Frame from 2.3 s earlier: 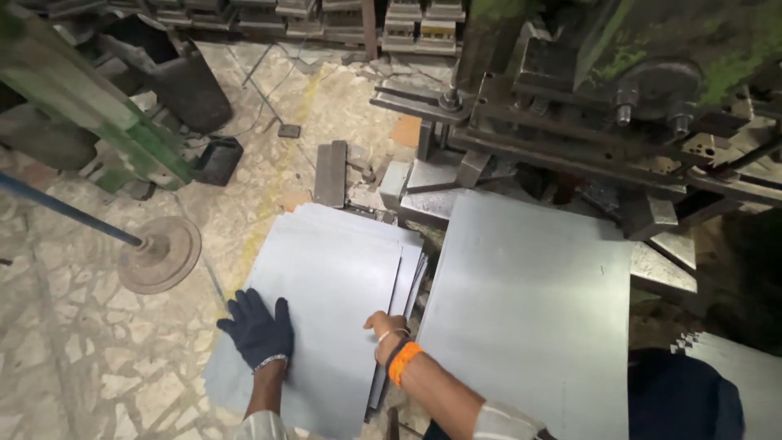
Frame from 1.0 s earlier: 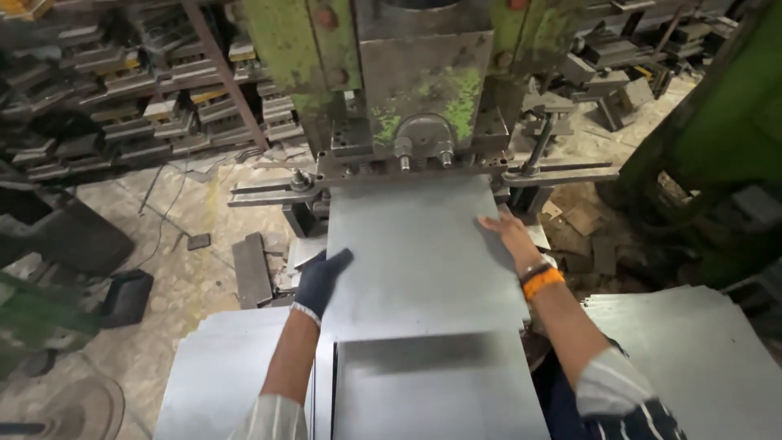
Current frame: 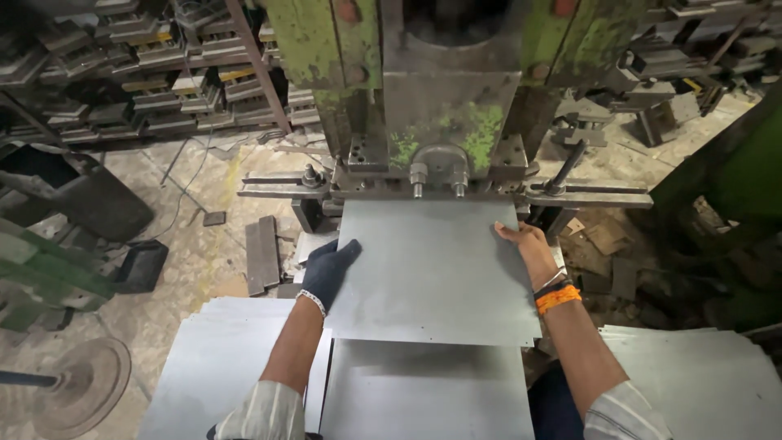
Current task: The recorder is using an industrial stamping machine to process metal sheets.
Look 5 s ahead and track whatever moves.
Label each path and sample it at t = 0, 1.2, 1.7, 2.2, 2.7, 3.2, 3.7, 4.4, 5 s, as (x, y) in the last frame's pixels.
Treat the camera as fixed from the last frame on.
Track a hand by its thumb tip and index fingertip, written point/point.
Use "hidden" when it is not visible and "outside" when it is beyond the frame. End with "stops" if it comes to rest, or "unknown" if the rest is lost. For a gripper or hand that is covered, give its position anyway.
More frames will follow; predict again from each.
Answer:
grey metal sheet: (430, 269) (433, 423) stops
grey metal sheet: (226, 370) (226, 370) (227, 419) (255, 384) (431, 313) (443, 285) (444, 267) (436, 270) (432, 289)
left hand: (361, 244)/(352, 239) (241, 357)/(226, 339) (155, 371)/(126, 399) (159, 339)/(168, 351) (371, 306)/(356, 290) (358, 278)/(351, 264) (375, 246)/(362, 240) (369, 240)/(357, 237) (362, 264)/(347, 251)
right hand: (493, 231)/(497, 231) (341, 370)/(337, 353) (263, 426)/(263, 400) (317, 377)/(347, 343) (500, 292)/(509, 272) (507, 251)/(513, 236) (510, 230)/(514, 223) (500, 231)/(505, 231) (505, 259)/(514, 232)

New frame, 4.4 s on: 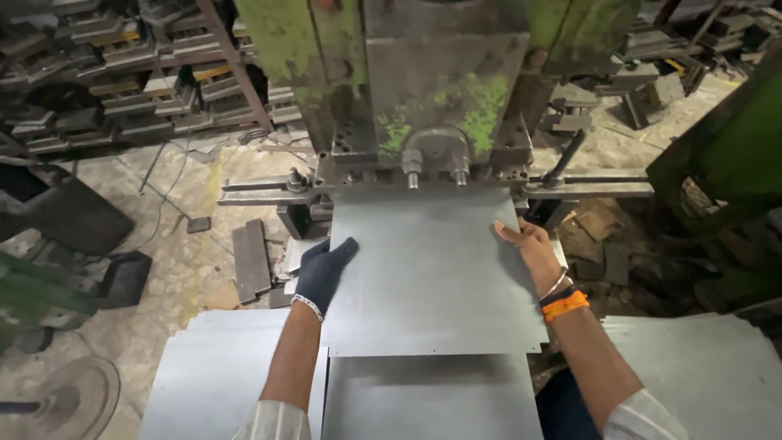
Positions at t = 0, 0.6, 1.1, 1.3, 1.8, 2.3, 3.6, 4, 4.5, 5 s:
grey metal sheet: (430, 269) (428, 291) (395, 398) (395, 398) (395, 398) (395, 398) (395, 398) (395, 398) hidden hidden
grey metal sheet: (226, 379) (226, 379) (226, 379) (226, 379) outside (344, 372) (426, 282) (425, 277) (411, 388) (410, 382)
left hand: (359, 242)/(346, 239) (353, 268)/(336, 255) (281, 365)/(271, 342) (226, 368)/(204, 355) (104, 409)/(100, 437) (239, 376)/(239, 352) (358, 245)/(347, 244) (359, 239)/(342, 237) (326, 383)/(317, 353) (181, 397)/(122, 419)
right hand: (494, 225)/(498, 225) (501, 254)/(508, 225) (463, 361)/(460, 336) (331, 390)/(322, 374) (277, 417)/(281, 387) (422, 369)/(431, 344) (495, 243)/(498, 236) (494, 238)/(497, 221) (498, 383)/(508, 342) (279, 412)/(272, 392)

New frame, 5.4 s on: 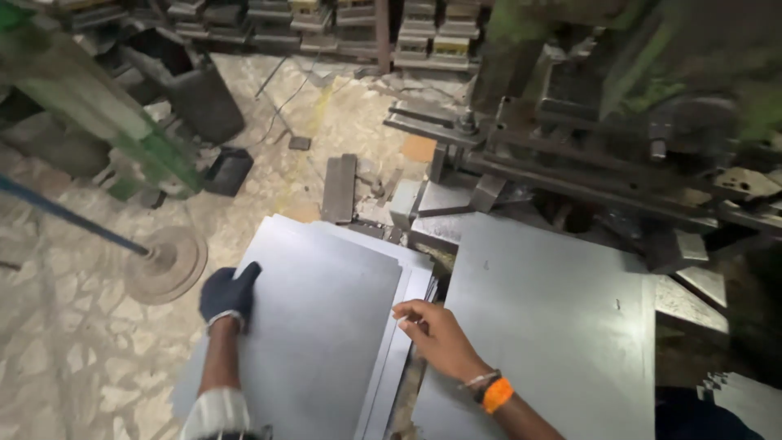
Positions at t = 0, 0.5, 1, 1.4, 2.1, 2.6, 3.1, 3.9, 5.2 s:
grey metal sheet: (312, 328) (310, 326) (334, 309) (573, 316) (614, 237) (625, 234) (615, 243) (660, 420) (660, 420)
grey metal sheet: hidden hidden hidden (326, 288) (326, 288) (326, 288) (326, 288) (326, 288) (569, 286)
left hand: (256, 270)/(240, 282) (290, 271)/(245, 275) (254, 228)/(245, 247) (453, 292)/(454, 280) (509, 191)/(493, 187) (504, 193)/(487, 189) (508, 191)/(492, 186) (385, 266)/(372, 246) (503, 269)/(487, 260)
right hand: (403, 327)/(392, 315) (396, 333)/(384, 328) (420, 329)/(431, 295) (645, 341)/(651, 316) (667, 228)/(670, 221) (667, 227)/(670, 227) (660, 227)/(663, 221) (538, 313)/(543, 277) (688, 301)/(679, 280)

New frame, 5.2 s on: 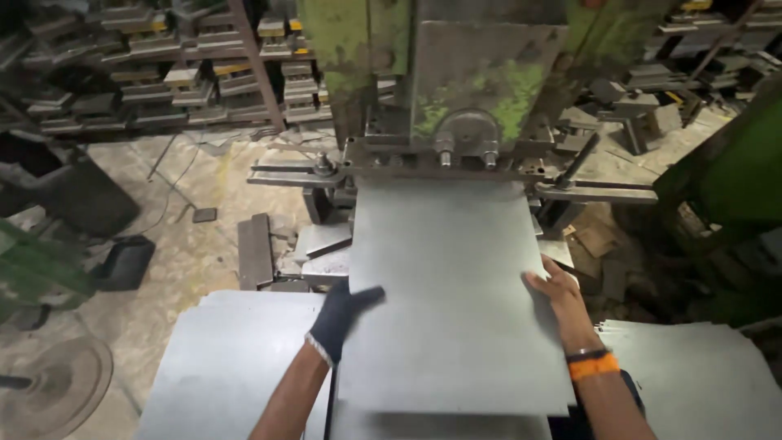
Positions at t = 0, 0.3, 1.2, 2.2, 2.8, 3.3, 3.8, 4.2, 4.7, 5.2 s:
grey metal sheet: (448, 293) (453, 258) (442, 254) (470, 419) stops
grey metal sheet: (226, 367) (226, 367) (226, 367) (226, 367) (209, 415) (368, 340) (446, 299) (457, 298) (457, 266) (456, 265)
left hand: (381, 295)/(371, 290) (392, 232)/(377, 229) (376, 226)/(363, 225) (317, 314)/(300, 292) (132, 362)/(119, 392) (269, 314)/(277, 307) (381, 266)/(370, 255) (385, 264)/(372, 255) (392, 244)/(382, 237) (394, 237)/(382, 233)
right hand: (534, 281)/(529, 264) (525, 224)/(528, 224) (506, 221)/(509, 227) (477, 320)/(483, 287) (285, 388)/(289, 360) (444, 326)/(461, 299) (515, 275)/(520, 261) (527, 273)/(527, 263) (526, 235)/(525, 231) (531, 231)/(533, 228)

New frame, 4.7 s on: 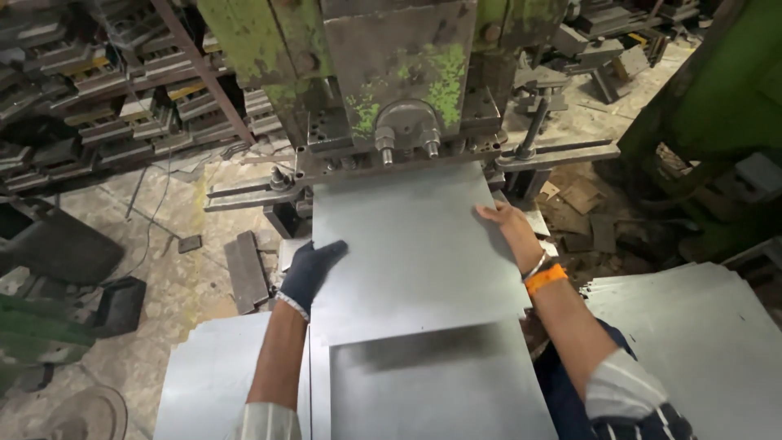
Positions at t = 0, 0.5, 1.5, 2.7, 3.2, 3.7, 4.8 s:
grey metal sheet: (413, 253) (415, 252) (411, 253) (424, 367) stops
grey metal sheet: (220, 379) (220, 379) (220, 379) (235, 426) (211, 408) (200, 412) (406, 268)
left hand: (343, 243)/(336, 237) (346, 236)/(336, 233) (340, 231)/(331, 233) (152, 390)/(139, 418) (126, 374)/(136, 394) (107, 373)/(113, 402) (331, 275)/(322, 264)
right hand: (476, 209)/(478, 205) (485, 204)/(488, 200) (468, 210)/(473, 197) (308, 368)/(320, 351) (271, 374)/(276, 364) (250, 381)/(293, 341) (477, 247)/(489, 228)

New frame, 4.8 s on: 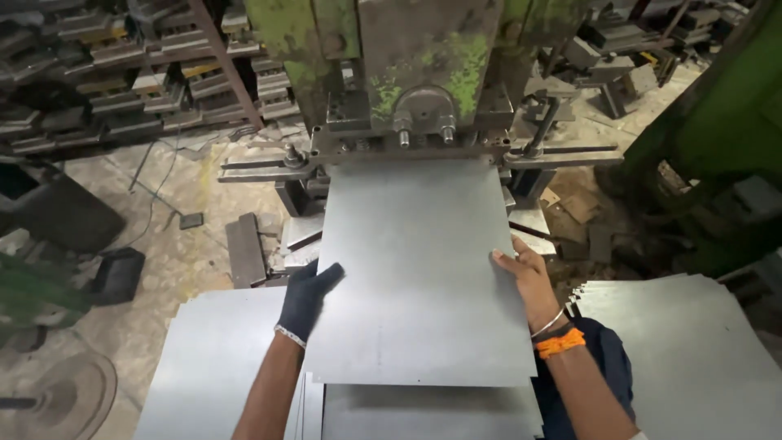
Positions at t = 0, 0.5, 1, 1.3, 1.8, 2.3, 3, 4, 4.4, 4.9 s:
grey metal sheet: (418, 269) (422, 238) (418, 233) (417, 238) (414, 247) (436, 355) stops
grey metal sheet: (220, 363) (220, 363) (220, 363) (220, 363) (220, 363) (220, 363) (215, 409) (432, 253) (422, 230) (431, 227)
left hand: (342, 270)/(333, 258) (351, 218)/(339, 217) (348, 215)/(338, 216) (346, 212)/(337, 215) (345, 221)/(330, 219) (294, 328)/(275, 297) (126, 379)/(118, 414) (366, 245)/(352, 230) (357, 205)/(345, 203) (366, 200)/(353, 205)
right hand: (490, 253)/(503, 235) (488, 198)/(493, 195) (484, 196)/(490, 199) (480, 198)/(486, 201) (481, 208)/(485, 190) (469, 309)/(471, 272) (277, 372)/(297, 346) (498, 215)/(503, 206) (479, 178)/(484, 183) (493, 184)/(501, 185)

